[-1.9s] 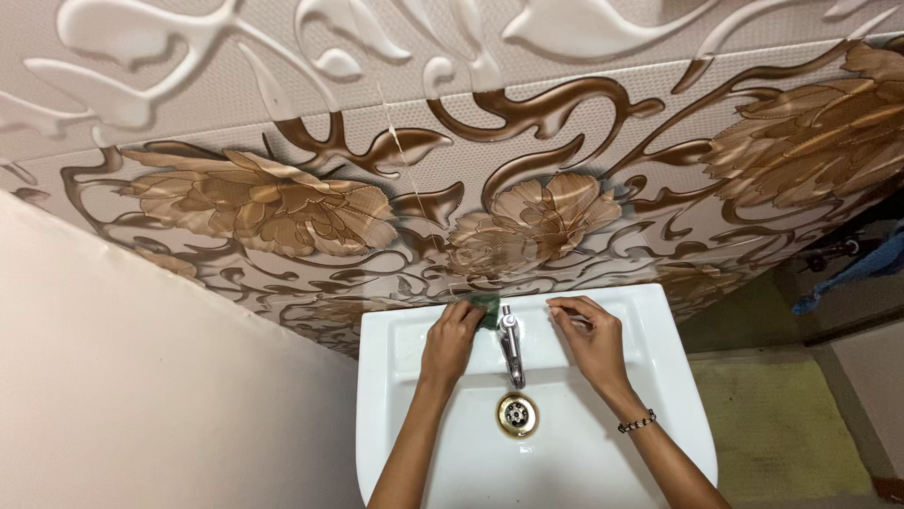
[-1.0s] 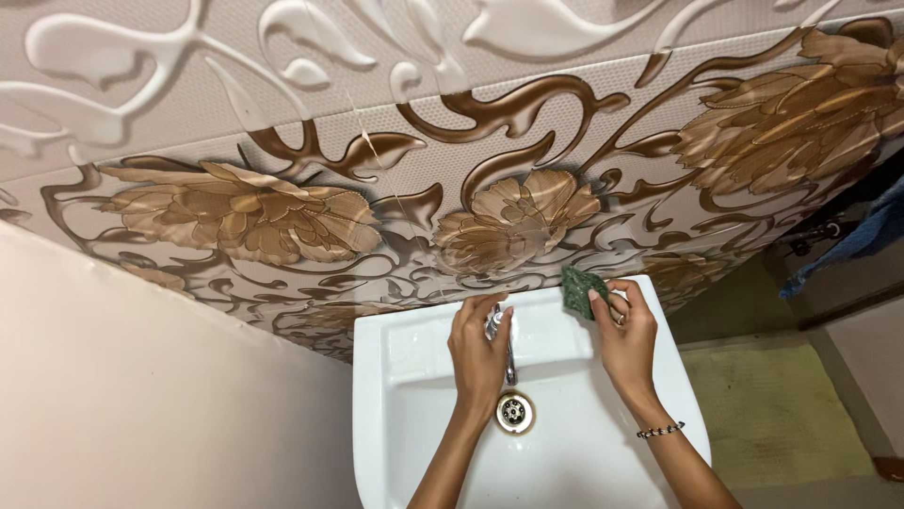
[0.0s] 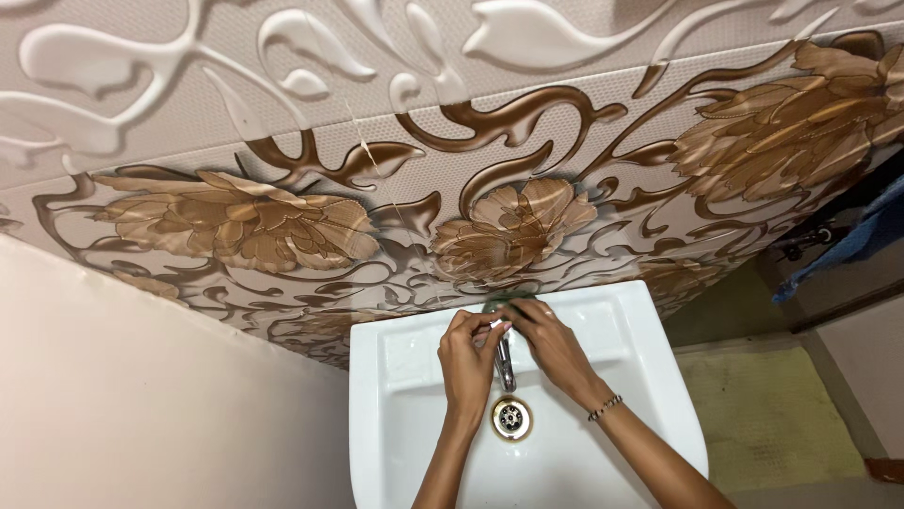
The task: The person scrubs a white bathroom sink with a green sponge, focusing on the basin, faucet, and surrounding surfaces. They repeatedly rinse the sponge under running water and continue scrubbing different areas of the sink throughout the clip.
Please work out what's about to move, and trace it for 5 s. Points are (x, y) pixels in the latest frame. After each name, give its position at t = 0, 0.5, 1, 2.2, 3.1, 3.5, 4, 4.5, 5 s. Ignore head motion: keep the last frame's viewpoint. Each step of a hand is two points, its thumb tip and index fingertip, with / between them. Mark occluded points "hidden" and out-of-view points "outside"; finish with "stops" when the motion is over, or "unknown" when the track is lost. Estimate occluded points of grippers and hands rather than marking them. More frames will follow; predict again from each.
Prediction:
green scrub sponge: (506, 303) (527, 299) (514, 299) (518, 378) (504, 377) (509, 378) (517, 385) (490, 318) (494, 320)
left hand: (506, 323)/(498, 315) (505, 324)/(498, 316) (505, 324)/(498, 316) (471, 375)/(471, 357) (495, 383)/(492, 359) (502, 391)/(493, 368) (510, 399)/(502, 374) (476, 352)/(473, 317) (464, 356)/(462, 329)
right hand: (516, 328)/(506, 310) (554, 319)/(529, 298) (533, 326)/(511, 304) (525, 378)/(519, 360) (504, 390)/(501, 365) (500, 388)/(508, 364) (512, 393)/(515, 376) (510, 332)/(495, 321) (512, 345)/(501, 328)

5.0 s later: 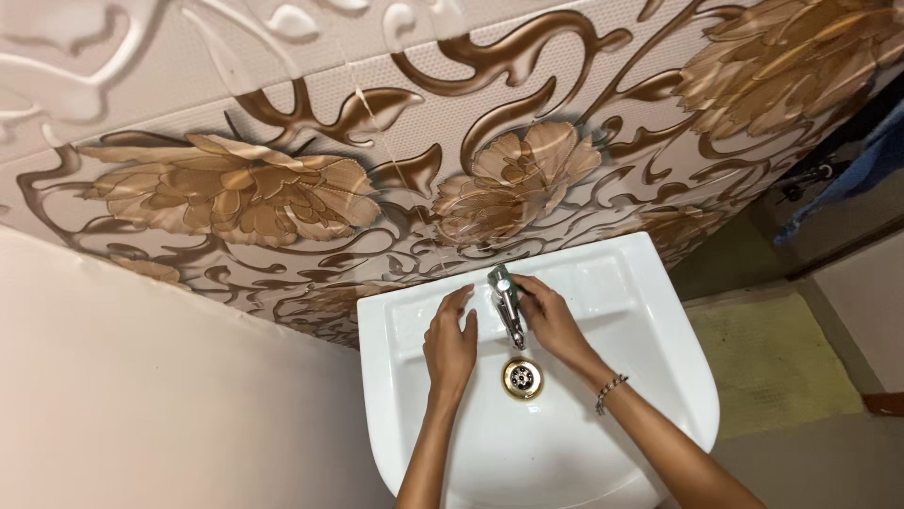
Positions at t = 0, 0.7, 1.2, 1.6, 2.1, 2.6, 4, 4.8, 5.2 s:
green scrub sponge: (499, 277) (525, 304) (502, 275) (467, 295) (430, 316) (425, 316) (400, 324) (408, 318) (419, 347)
left hand: (471, 313)/(468, 286) (480, 316)/(482, 286) (475, 340)/(476, 312) (442, 369)/(440, 342) (391, 387)/(347, 365) (402, 391)/(350, 369) stops
right hand: (518, 300)/(506, 285) (535, 311)/(525, 288) (513, 301)/(505, 292) (487, 304)/(491, 304) (433, 341)/(420, 316) (437, 347)/(406, 320) (409, 353)/(387, 327) (400, 349)/(399, 316) (445, 374)/(412, 349)

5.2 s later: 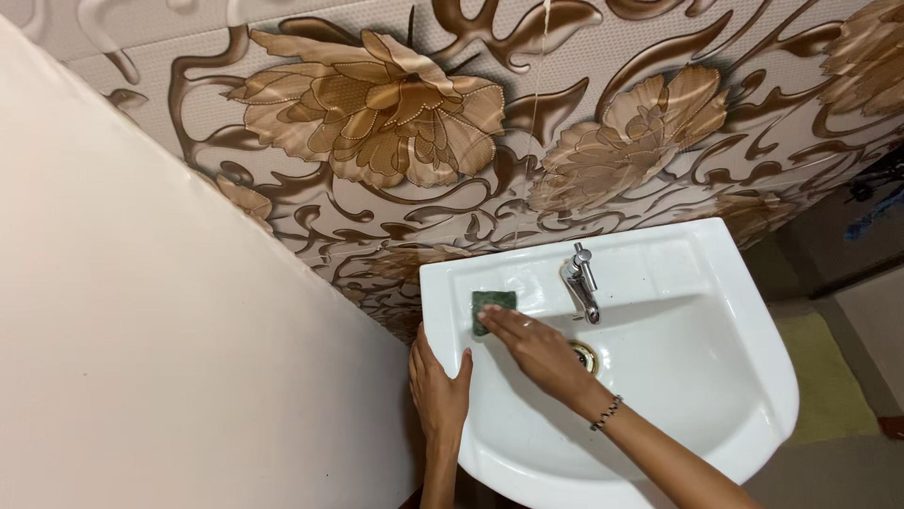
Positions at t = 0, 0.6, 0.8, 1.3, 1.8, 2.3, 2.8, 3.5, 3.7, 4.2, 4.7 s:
green scrub sponge: (492, 310) (486, 306) (478, 310) (438, 316) (438, 299) (431, 284) (431, 288) (438, 317) (440, 318) (442, 332) (445, 323)
left hand: (470, 352)/(420, 325) (469, 351)/(420, 325) (469, 352)/(420, 325) (468, 358)/(420, 324) (474, 365)/(428, 312) (472, 372)/(425, 313) stops
right hand: (517, 339)/(484, 311) (508, 337)/(478, 307) (496, 341)/(470, 313) (443, 342)/(432, 324) (444, 322)/(432, 306) (440, 305)/(422, 289) (443, 307)/(423, 292) (452, 337)/(430, 324) (457, 341)/(433, 327) (460, 351)/(436, 337) (461, 345)/(439, 330)

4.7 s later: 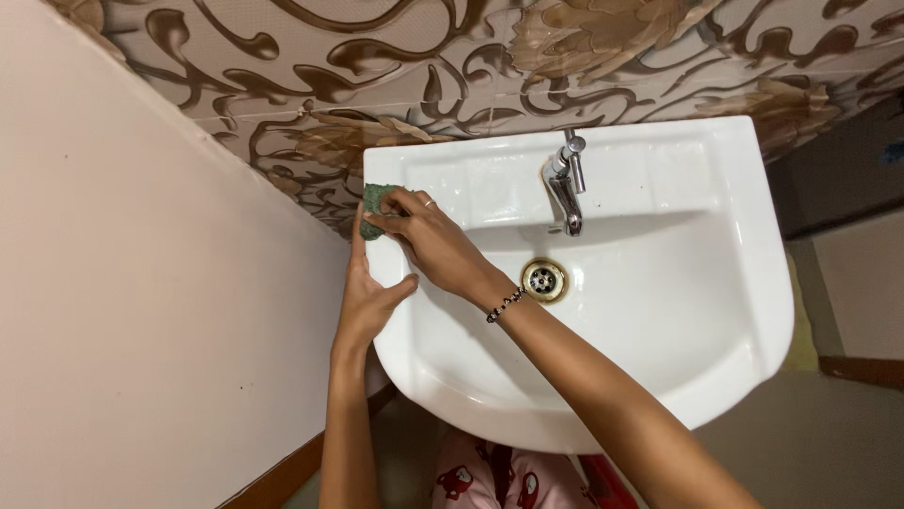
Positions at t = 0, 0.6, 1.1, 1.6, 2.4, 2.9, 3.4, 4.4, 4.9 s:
green scrub sponge: (376, 209) (375, 187) (379, 217) (385, 205) (380, 203) (380, 199) (378, 209) (385, 222) (384, 223)
left hand: (415, 282)/(367, 201) (410, 284)/(364, 207) (417, 284)/(369, 211) (419, 289)/(371, 217) (414, 291)/(368, 221) (411, 290)/(367, 218) stops
right hand: (395, 241)/(367, 218) (388, 207)/(366, 188) (398, 240)/(376, 223) (407, 222)/(378, 208) (399, 221)/(378, 204) (401, 215)/(378, 198) (396, 229)/(379, 216) (404, 237)/(384, 224) (401, 237)/(380, 223)

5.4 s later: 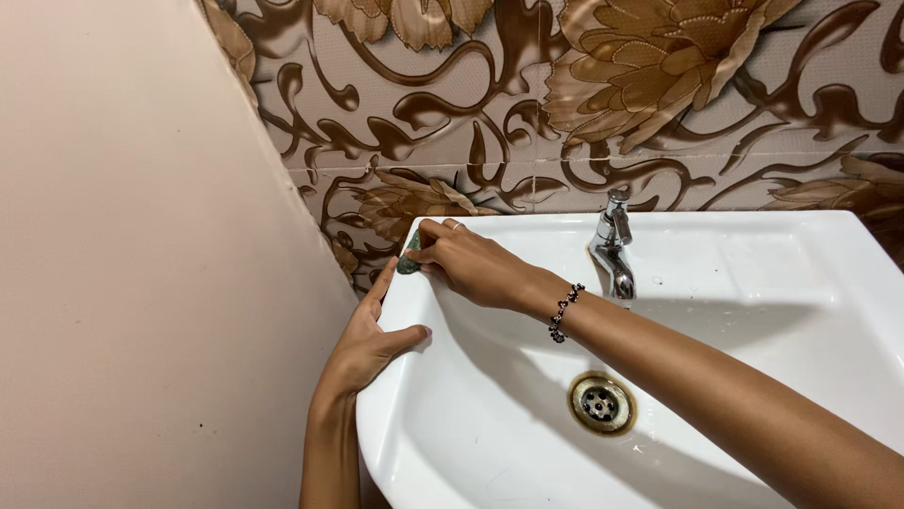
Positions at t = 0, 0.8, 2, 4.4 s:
left hand: (425, 335)/(395, 261) (421, 328)/(397, 266) (418, 316)/(384, 259) unknown

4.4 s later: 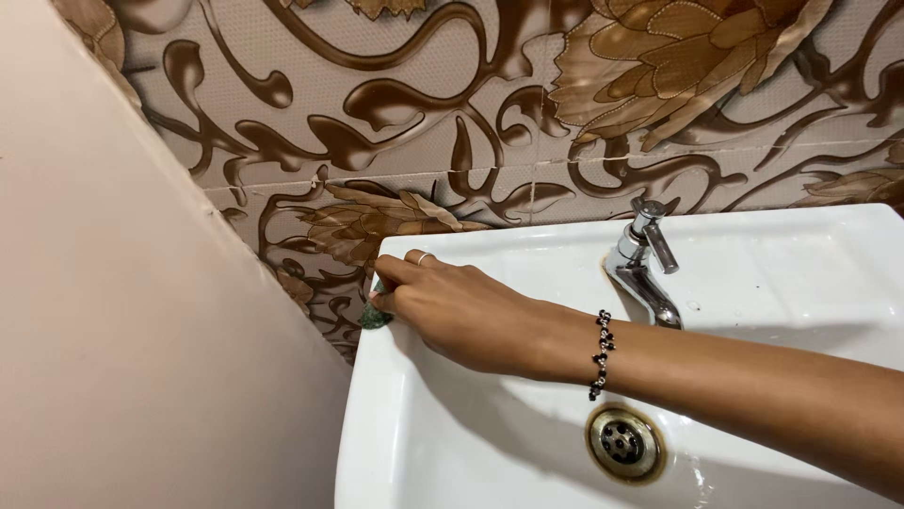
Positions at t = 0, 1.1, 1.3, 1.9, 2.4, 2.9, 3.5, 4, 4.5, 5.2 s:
green scrub sponge: (377, 307) (381, 391) (383, 305) (371, 299) (367, 299) (375, 294) (395, 273) (506, 294) (535, 300) (458, 291)
right hand: (418, 305)/(382, 301) (449, 387)/(385, 383) (410, 315)/(392, 317) (397, 320)/(376, 302) (402, 314)/(365, 305) (422, 318)/(370, 301) (427, 299)/(382, 274) (543, 325)/(513, 293) (571, 305)/(538, 300) (500, 308)/(447, 288)

